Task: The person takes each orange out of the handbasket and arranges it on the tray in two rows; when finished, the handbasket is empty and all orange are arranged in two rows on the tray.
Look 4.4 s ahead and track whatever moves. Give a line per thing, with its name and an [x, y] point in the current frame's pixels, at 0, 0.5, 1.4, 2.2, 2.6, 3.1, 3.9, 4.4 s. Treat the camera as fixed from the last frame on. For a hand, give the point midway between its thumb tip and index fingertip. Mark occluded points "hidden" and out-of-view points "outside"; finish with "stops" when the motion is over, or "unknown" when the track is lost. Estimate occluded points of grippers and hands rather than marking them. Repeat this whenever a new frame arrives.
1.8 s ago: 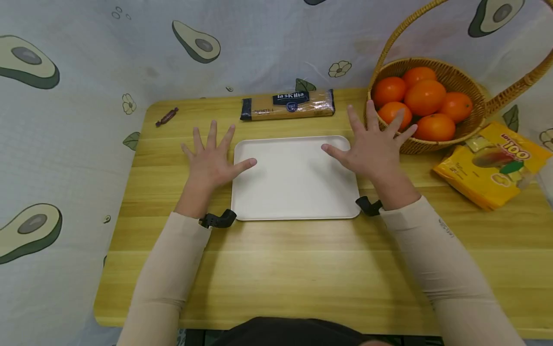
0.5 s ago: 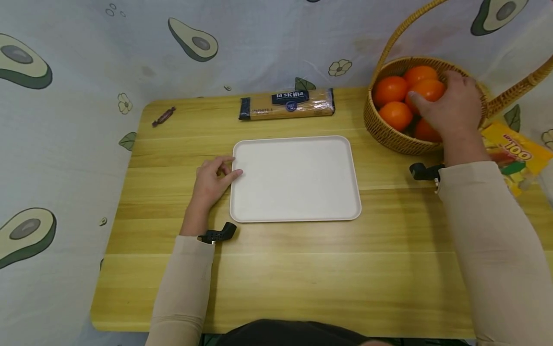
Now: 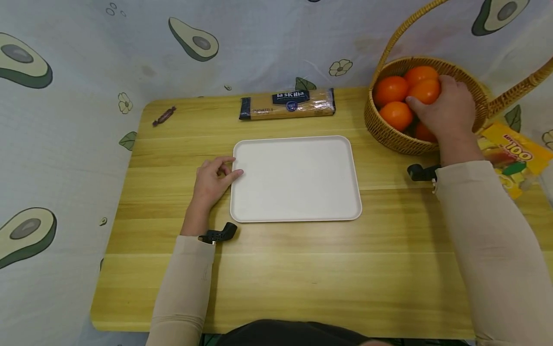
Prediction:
orange: [424, 93] [430, 88] [431, 72] [317, 144] [261, 150] [244, 142] stops
right hand: [439, 85] [447, 77] [451, 62] [327, 140] [273, 147] [252, 141] [255, 145] [256, 145]

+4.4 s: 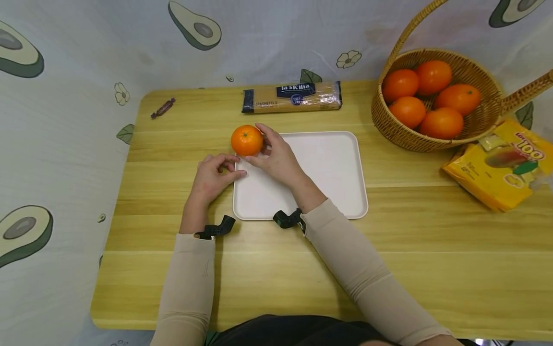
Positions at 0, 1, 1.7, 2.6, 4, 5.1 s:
orange: [407, 111] [407, 111] [407, 111] [407, 111] [412, 107] [356, 134]
right hand: [260, 141] [329, 128] [430, 100] [419, 103] [424, 102] [367, 133]

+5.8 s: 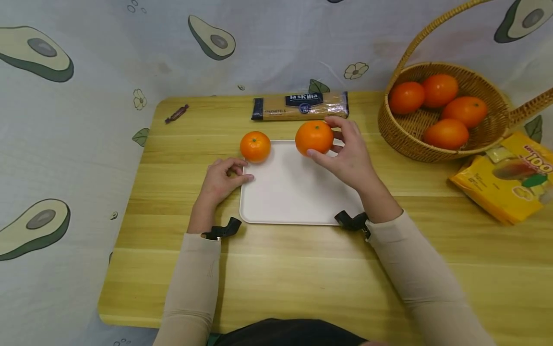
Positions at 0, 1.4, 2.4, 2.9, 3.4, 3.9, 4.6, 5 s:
orange: [314, 138] [302, 147] stops
right hand: [327, 135] [313, 146] [318, 143] [369, 119] [433, 117] [457, 121] [454, 129] [453, 131]

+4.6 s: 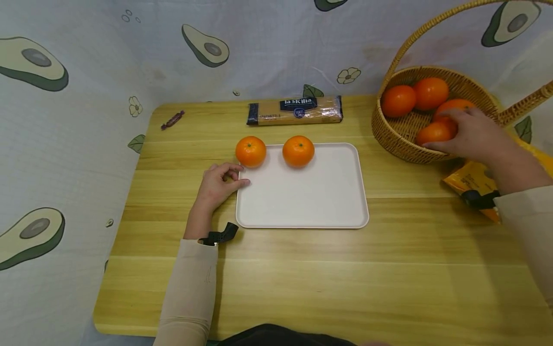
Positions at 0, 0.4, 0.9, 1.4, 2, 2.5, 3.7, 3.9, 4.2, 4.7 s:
orange: [436, 134] [435, 134] [434, 132] [451, 105] [388, 129] [347, 140] [346, 155] stops
right hand: [446, 130] [445, 132] [444, 131] [460, 96] [398, 126] [360, 136] [360, 152] stops

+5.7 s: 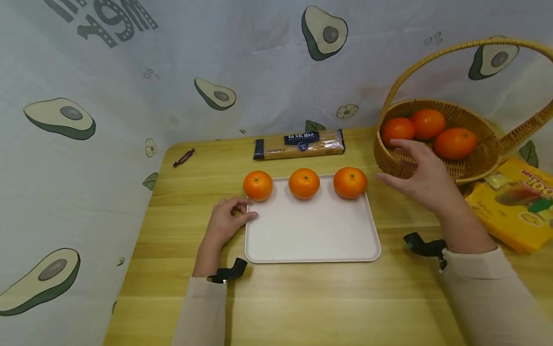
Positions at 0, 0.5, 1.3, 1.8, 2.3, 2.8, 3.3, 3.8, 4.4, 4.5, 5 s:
orange: [455, 143] [455, 143] [452, 141] [452, 141] [450, 141] [451, 140] [458, 131] [435, 131] [360, 188] [345, 200] [277, 234]
right hand: [397, 159] [457, 135] [461, 133] [464, 131] [466, 135] [466, 134] [470, 127] [446, 130] [369, 194] [354, 205] [285, 240]

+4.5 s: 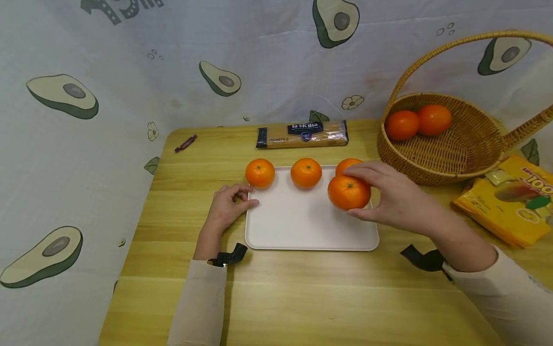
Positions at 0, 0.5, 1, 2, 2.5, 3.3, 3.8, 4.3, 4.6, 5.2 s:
orange: [349, 191] [280, 223] [262, 225] [258, 230] stops
right hand: [358, 196] [288, 228] [266, 229] [263, 233] [263, 230] [354, 165] [417, 124] [411, 123] stops

